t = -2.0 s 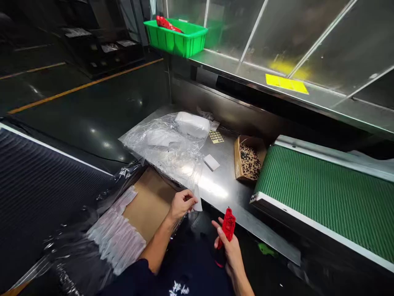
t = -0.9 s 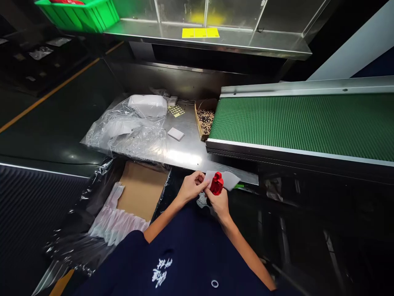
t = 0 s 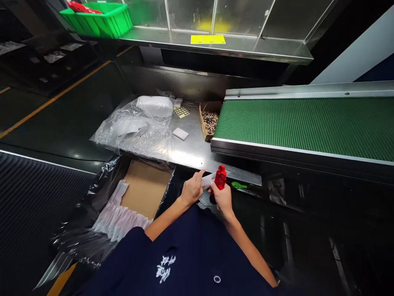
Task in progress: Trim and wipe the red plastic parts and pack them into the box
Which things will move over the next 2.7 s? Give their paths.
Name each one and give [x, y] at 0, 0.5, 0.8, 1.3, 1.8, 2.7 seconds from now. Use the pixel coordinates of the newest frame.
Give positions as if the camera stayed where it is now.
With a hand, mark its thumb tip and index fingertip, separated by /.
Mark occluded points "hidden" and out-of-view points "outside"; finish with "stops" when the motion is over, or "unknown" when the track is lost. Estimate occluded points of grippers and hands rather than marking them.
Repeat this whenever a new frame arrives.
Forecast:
red plastic tool housing: [219, 182] [209, 196] [212, 199] [211, 199] [208, 193] [208, 209]
white foam pouch: [209, 180] [209, 183] [205, 179] [207, 179] [205, 178] [208, 196]
left hand: [200, 185]/[204, 172] [200, 179]/[201, 180] [204, 184]/[208, 180] [204, 187]/[206, 186] [200, 182]/[204, 181] [203, 202]/[202, 204]
right hand: [209, 181]/[209, 184] [206, 193]/[203, 184] [206, 192]/[206, 183] [208, 196]/[212, 182] [208, 191]/[215, 179] [213, 208]/[211, 217]

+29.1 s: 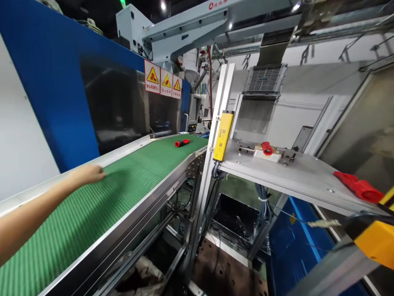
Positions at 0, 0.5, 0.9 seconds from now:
red plastic tool housing: [182, 143] [181, 140] [152, 142]
left hand: [105, 173]/[102, 181] [181, 144]/[179, 142] [143, 144]/[148, 152]

